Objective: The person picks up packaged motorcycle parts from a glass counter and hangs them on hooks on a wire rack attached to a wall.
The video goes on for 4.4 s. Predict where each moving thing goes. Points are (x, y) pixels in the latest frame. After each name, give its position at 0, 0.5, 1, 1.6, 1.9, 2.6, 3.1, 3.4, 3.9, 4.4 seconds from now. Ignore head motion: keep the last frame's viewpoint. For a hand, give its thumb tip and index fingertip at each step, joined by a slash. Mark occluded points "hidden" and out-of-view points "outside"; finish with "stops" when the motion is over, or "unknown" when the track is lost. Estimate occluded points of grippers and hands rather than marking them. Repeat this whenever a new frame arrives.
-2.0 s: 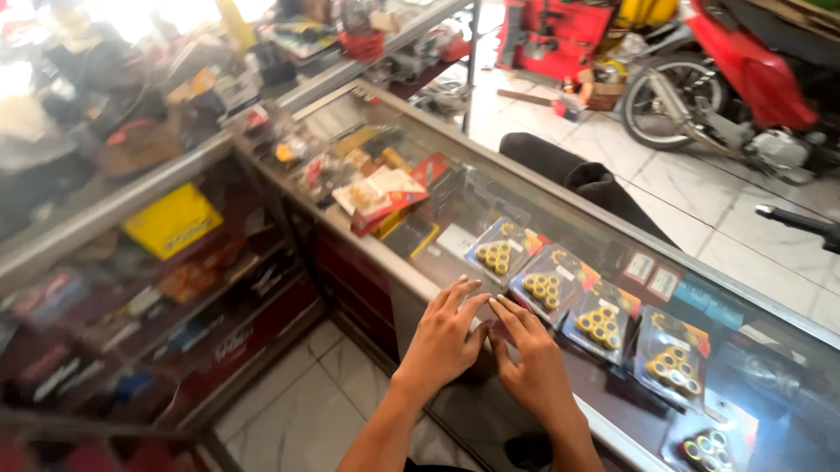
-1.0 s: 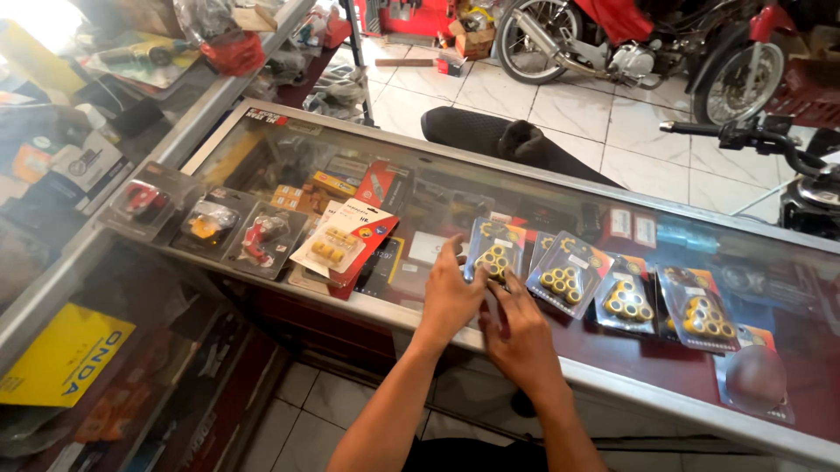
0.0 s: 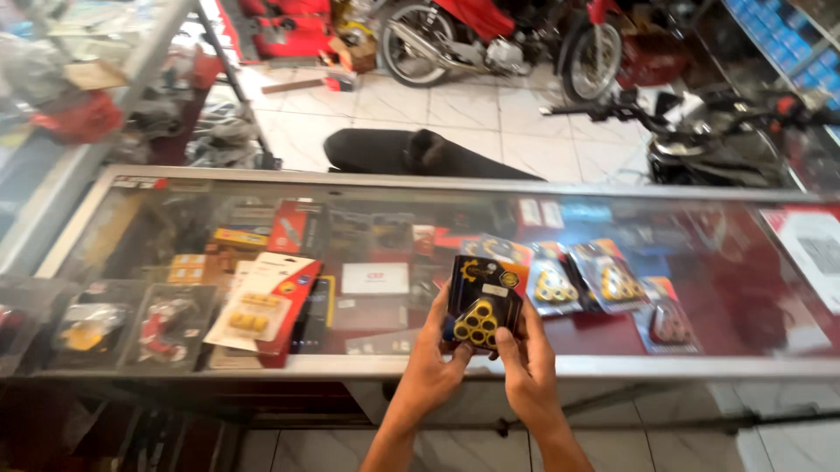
blister pack of yellow roller weights: (483, 305) (611, 363) outside outside outside outside outside outside outside outside
left hand: (468, 346)/(451, 282) (663, 343)/(652, 346) outside outside outside outside outside outside outside outside
right hand: (501, 331)/(513, 291) (666, 403)/(675, 359) outside outside outside outside outside outside outside outside

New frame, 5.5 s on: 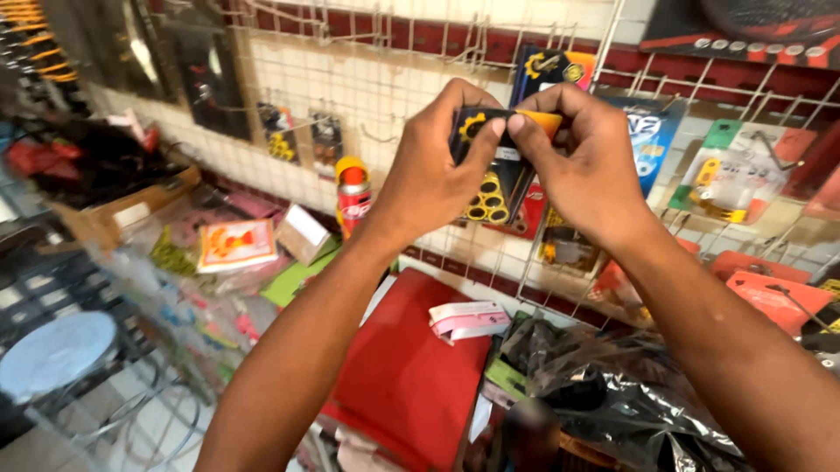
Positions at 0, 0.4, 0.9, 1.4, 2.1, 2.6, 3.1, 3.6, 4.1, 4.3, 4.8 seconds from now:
blister pack of yellow roller weights: (496, 165) (490, 117) (493, 102) (511, 109) (506, 114) (523, 110) (518, 108) (528, 103) (525, 100) stops
left hand: (501, 124)/(488, 113) (514, 63)/(508, 48) (507, 53)/(505, 44) (510, 58)/(514, 62) (510, 56)/(511, 57) (530, 60)/(520, 56) (529, 54)/(516, 38) (535, 59)/(528, 52) (529, 58)/(521, 41) stops
right hand: (515, 120)/(520, 124) (532, 65)/(531, 68) (528, 55)/(526, 62) (524, 50)/(524, 53) (525, 58)/(522, 62) (544, 61)/(542, 69) (544, 62)/(537, 71) (551, 75)/(564, 47) (550, 84)/(562, 50) (549, 85)/(563, 49) (520, 132)/(523, 94)

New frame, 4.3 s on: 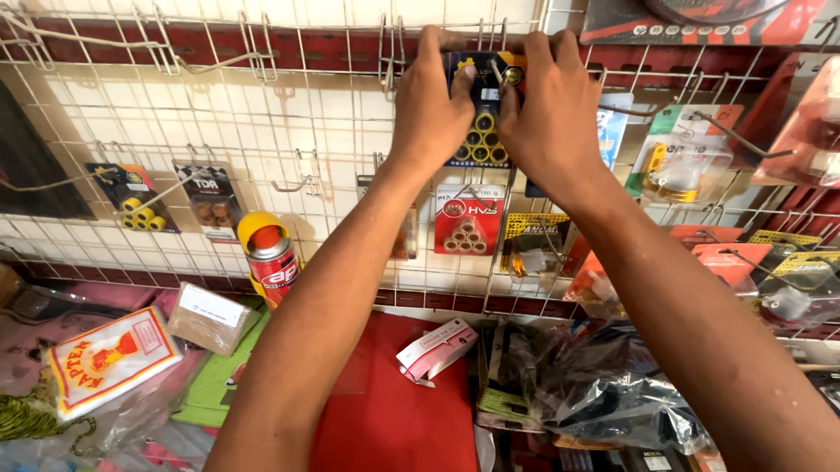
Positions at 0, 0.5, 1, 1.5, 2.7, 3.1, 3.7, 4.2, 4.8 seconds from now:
left hand: (469, 68)/(456, 44) (476, 66)/(467, 47) (485, 75)/(480, 45) (457, 98)/(440, 56) (437, 243)/(438, 180) (420, 353)/(413, 295) outside outside unknown
right hand: (509, 90)/(524, 49) (493, 151)/(494, 108) (502, 161)/(488, 108) (498, 160)/(482, 106) (506, 293)/(511, 244) (465, 391)/(449, 326) outside outside unknown

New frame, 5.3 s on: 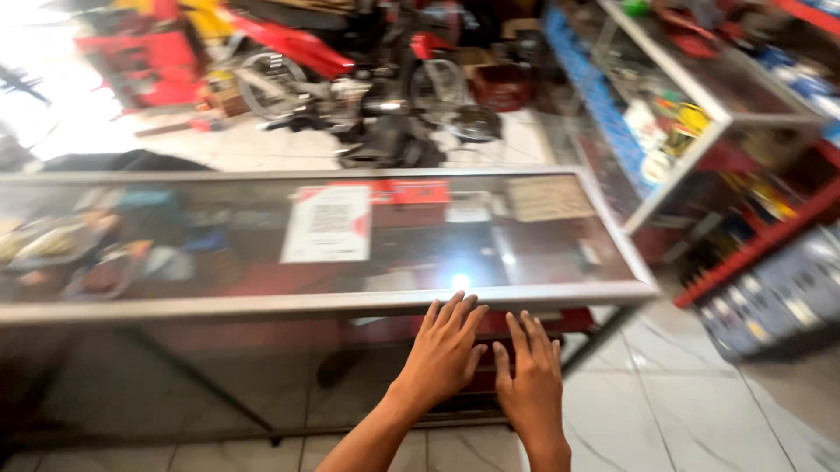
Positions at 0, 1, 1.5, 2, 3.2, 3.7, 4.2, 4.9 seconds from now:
left hand: (479, 350)/(479, 307) outside outside outside outside outside outside outside
right hand: (497, 345)/(510, 314) (26, 370)/(31, 331) outside outside outside outside outside outside

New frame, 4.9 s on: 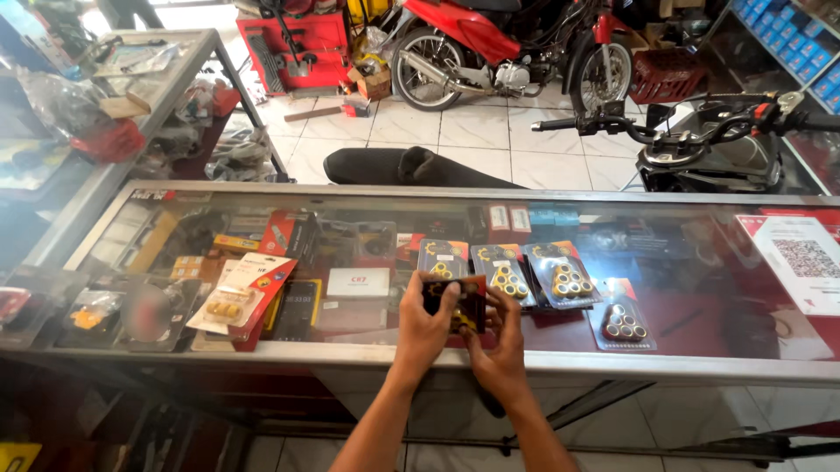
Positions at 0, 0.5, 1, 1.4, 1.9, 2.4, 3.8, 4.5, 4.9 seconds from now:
blister pack of yellow roller weights: (454, 305) (460, 310) (466, 321) (522, 333) (709, 424) outside outside outside outside
left hand: (454, 286)/(444, 286) (460, 291)/(453, 288) (462, 299)/(454, 300) (532, 324)/(524, 313) (771, 419)/(755, 408) outside outside outside outside
right hand: (461, 330)/(488, 289) (464, 328)/(487, 291) (467, 327)/(476, 299) (526, 358)/(544, 325) (747, 469)/(773, 429) outside outside outside outside

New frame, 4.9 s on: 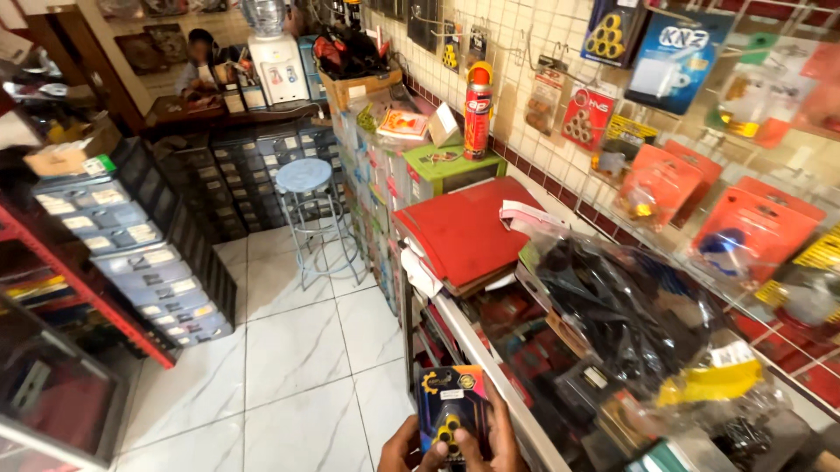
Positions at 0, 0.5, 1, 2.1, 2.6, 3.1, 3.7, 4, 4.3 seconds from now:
blister pack of yellow roller weights: (453, 413) (382, 315) (389, 288) (462, 143) (489, 12) outside outside stops
left hand: (444, 440)/(435, 405) (372, 331)/(367, 296) (377, 301)/(378, 273) (442, 148)/(451, 134) (486, 37)/(494, 4) outside outside outside outside
right hand: (460, 427)/(486, 373) (388, 320)/(417, 287) (399, 280)/(412, 266) (474, 149)/(485, 145) outside outside outside outside outside

